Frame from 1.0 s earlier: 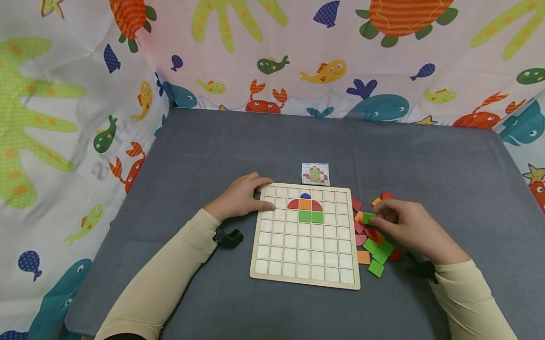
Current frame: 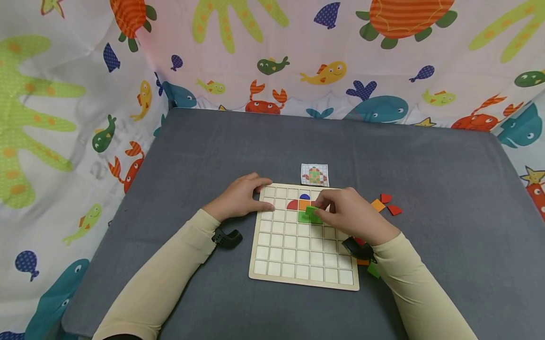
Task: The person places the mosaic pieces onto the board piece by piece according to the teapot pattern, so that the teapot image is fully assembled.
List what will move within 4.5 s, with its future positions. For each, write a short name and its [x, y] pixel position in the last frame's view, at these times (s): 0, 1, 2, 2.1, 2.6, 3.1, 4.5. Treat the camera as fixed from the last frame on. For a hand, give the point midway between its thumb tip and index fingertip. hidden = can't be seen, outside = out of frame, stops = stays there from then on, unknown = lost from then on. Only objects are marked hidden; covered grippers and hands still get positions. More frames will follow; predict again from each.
green square tile: [312, 212] [292, 214] stops
right hand: [316, 213] [297, 216] [296, 217] [296, 217] [302, 215] [326, 213] [360, 218]

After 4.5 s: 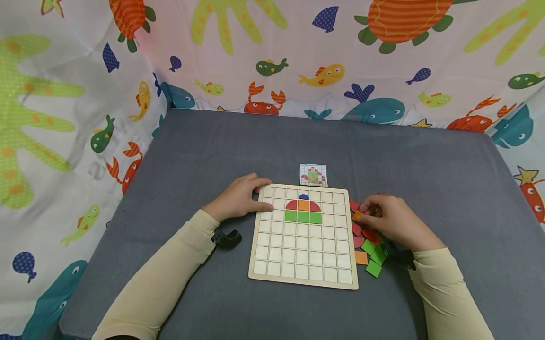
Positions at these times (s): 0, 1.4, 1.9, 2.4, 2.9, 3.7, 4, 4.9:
orange square tile: [358, 216] [315, 226] [315, 229] stops
green square tile: hidden hidden hidden hidden hidden [384, 248] [382, 247] [375, 234]
right hand: [358, 218] [317, 227] [316, 230] [317, 230] [347, 211] [374, 234] [382, 248] [374, 234]

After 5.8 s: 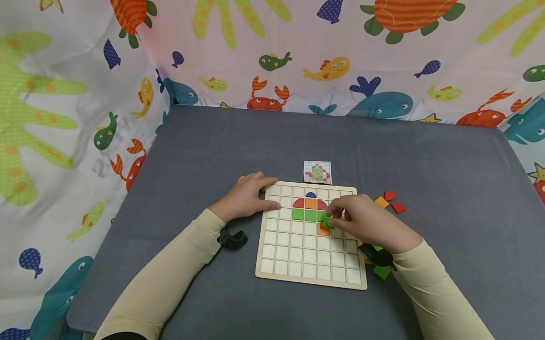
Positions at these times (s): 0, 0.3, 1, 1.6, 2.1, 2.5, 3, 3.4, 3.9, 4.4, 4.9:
green square tile: [326, 221] [313, 225] [309, 228] stops
orange square tile: [379, 220] [379, 220] [379, 220] [379, 220] [379, 220] [379, 220] [379, 221] [377, 218] [356, 217] [329, 217] [309, 219]
right hand: [329, 222] [316, 226] [310, 228] [320, 226] [353, 213] [371, 218] [376, 222] [376, 220] [358, 219] [332, 219] [311, 221]

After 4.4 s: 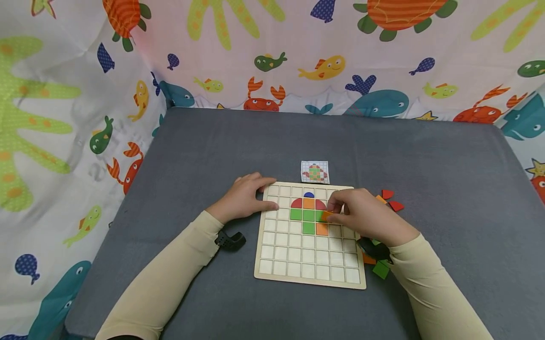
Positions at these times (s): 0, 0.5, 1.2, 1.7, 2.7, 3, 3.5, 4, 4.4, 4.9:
orange square tile: [326, 216] [306, 219] [295, 225] stops
right hand: [330, 218] [309, 220] [300, 221] [297, 224] [336, 205] [352, 206] [369, 230] [379, 252] [379, 250] [383, 252]

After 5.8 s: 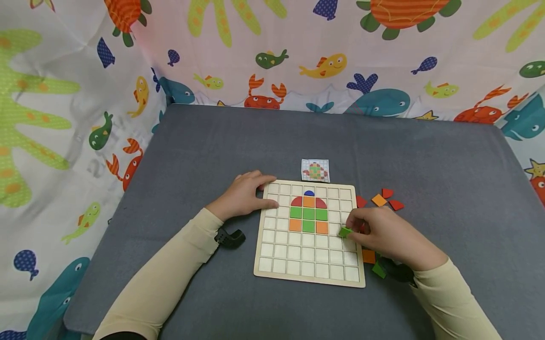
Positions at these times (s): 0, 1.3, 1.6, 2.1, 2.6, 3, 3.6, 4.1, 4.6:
green square tile: [345, 232] [321, 242] stops
red quarter-circle tile: [376, 231] [376, 231] [376, 231] [376, 231] [376, 231] [376, 231] [387, 233] [383, 234] [373, 231]
right hand: [350, 234] [327, 242] [327, 242] [353, 223] [376, 231] [376, 235] [387, 241] [387, 237] [380, 235]

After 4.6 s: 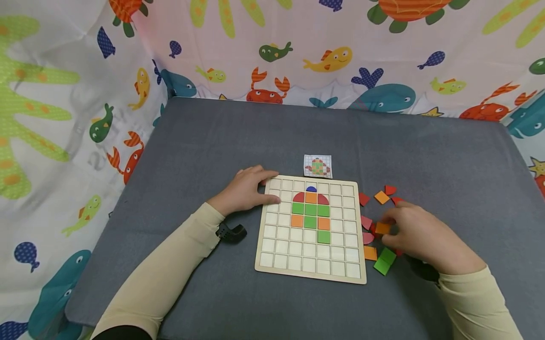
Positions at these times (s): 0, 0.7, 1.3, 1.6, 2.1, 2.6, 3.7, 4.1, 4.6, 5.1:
orange square tile: [382, 229] [337, 225] [314, 232] [311, 235] stops
green square tile: [387, 256] [387, 256] [387, 256] [387, 256] [387, 256] [387, 256] [387, 256] [387, 256] [378, 248] [346, 236]
right hand: [382, 232] [341, 229] [317, 236] [313, 237] [310, 238] [319, 236] [377, 246] [383, 256] [382, 250] [349, 236]

